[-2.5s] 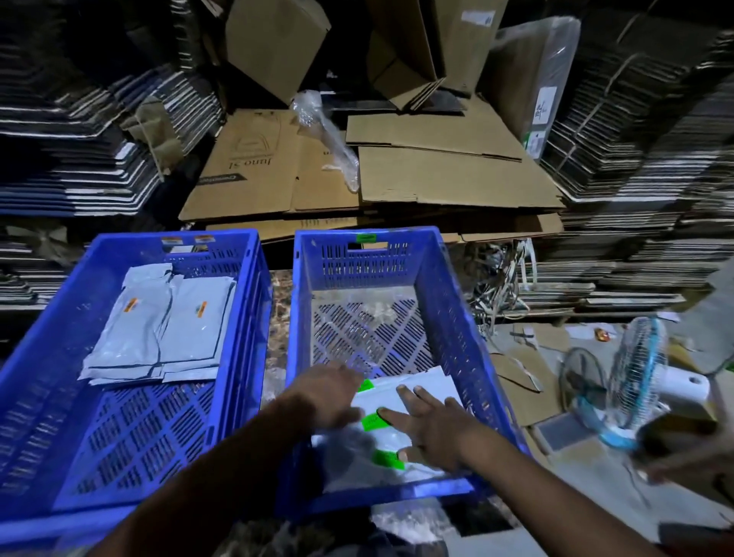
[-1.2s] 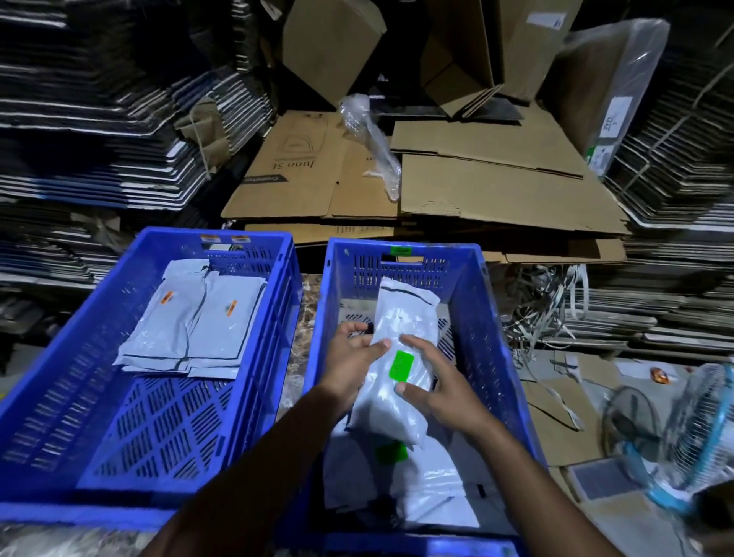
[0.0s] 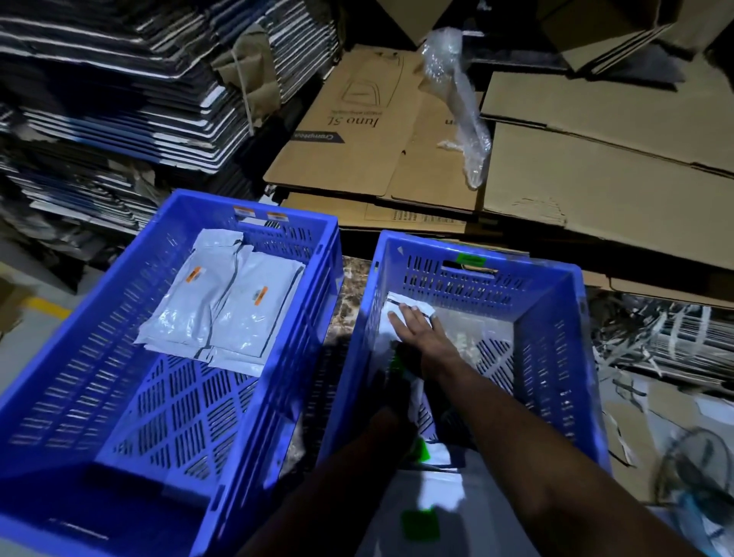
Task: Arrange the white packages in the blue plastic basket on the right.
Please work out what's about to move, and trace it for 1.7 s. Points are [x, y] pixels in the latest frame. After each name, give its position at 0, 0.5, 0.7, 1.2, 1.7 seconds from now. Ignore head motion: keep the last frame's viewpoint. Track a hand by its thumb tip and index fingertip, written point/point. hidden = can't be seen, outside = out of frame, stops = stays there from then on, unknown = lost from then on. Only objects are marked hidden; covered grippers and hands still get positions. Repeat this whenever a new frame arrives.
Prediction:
white package with green sticker: hidden [393, 372] [394, 406] stops
flat white package with green sticker: [430, 519] [430, 519] [448, 517] [445, 512] [451, 405]

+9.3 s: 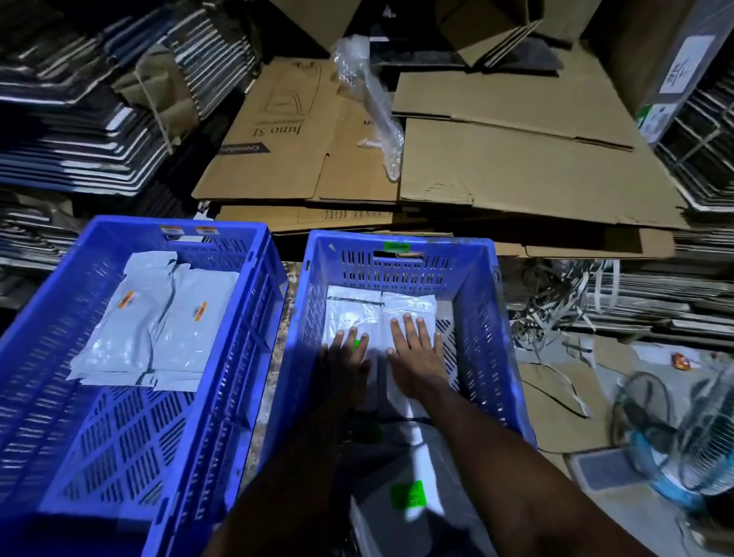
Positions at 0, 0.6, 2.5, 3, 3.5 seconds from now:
small white package with green sticker: [407, 500] [414, 504] [347, 329] [348, 336] [345, 344]
white package with green sticker: hidden hidden [401, 516] [401, 516] [421, 491]
left hand: [364, 364]/[362, 347] [392, 474]/[382, 457] unknown
right hand: [392, 348]/[397, 320] [440, 373]/[432, 361] [349, 340]/[340, 315] [381, 353]/[350, 309] [440, 358]/[427, 345]

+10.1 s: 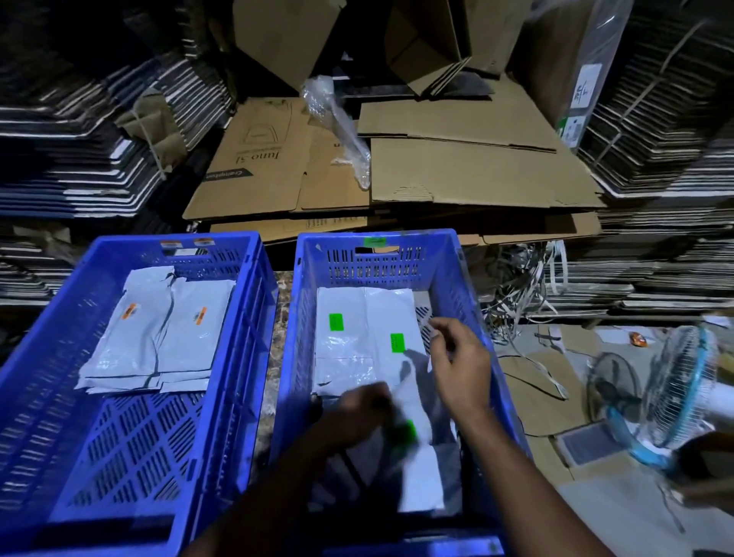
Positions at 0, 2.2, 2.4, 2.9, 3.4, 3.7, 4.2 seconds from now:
white package with green sticker: [404, 427] [394, 328] [394, 329] [393, 330] [396, 333] [388, 320] [388, 320]
long white package with green sticker: hidden [410, 422] [410, 422] [410, 422] [410, 422] [405, 428] [389, 352]
left hand: [399, 415]/[390, 416] [375, 422]/[356, 386] [418, 420]/[406, 395] [420, 414]/[410, 385] [397, 421]/[387, 398] [393, 441]/[386, 417] [371, 343]/[369, 340]
right hand: [438, 332]/[432, 321] [377, 309]/[380, 291] [382, 321]/[386, 300] [377, 324]/[379, 298] [387, 313]/[384, 287] [430, 342]/[416, 323] [400, 353]/[416, 332]

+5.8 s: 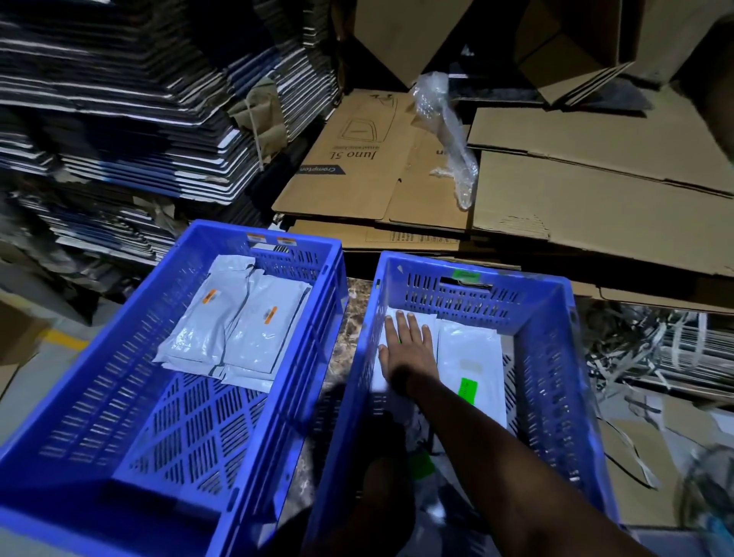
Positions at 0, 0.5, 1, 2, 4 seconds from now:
white package with green sticker: [430, 477] [442, 480] [459, 485] [470, 377] hidden
white package with green sticker: outside outside outside outside [464, 403]
right hand: [382, 344]/[391, 315] [472, 370]/[461, 352] [534, 427]/[536, 408] [476, 365]/[485, 351] [449, 351]/[459, 329]

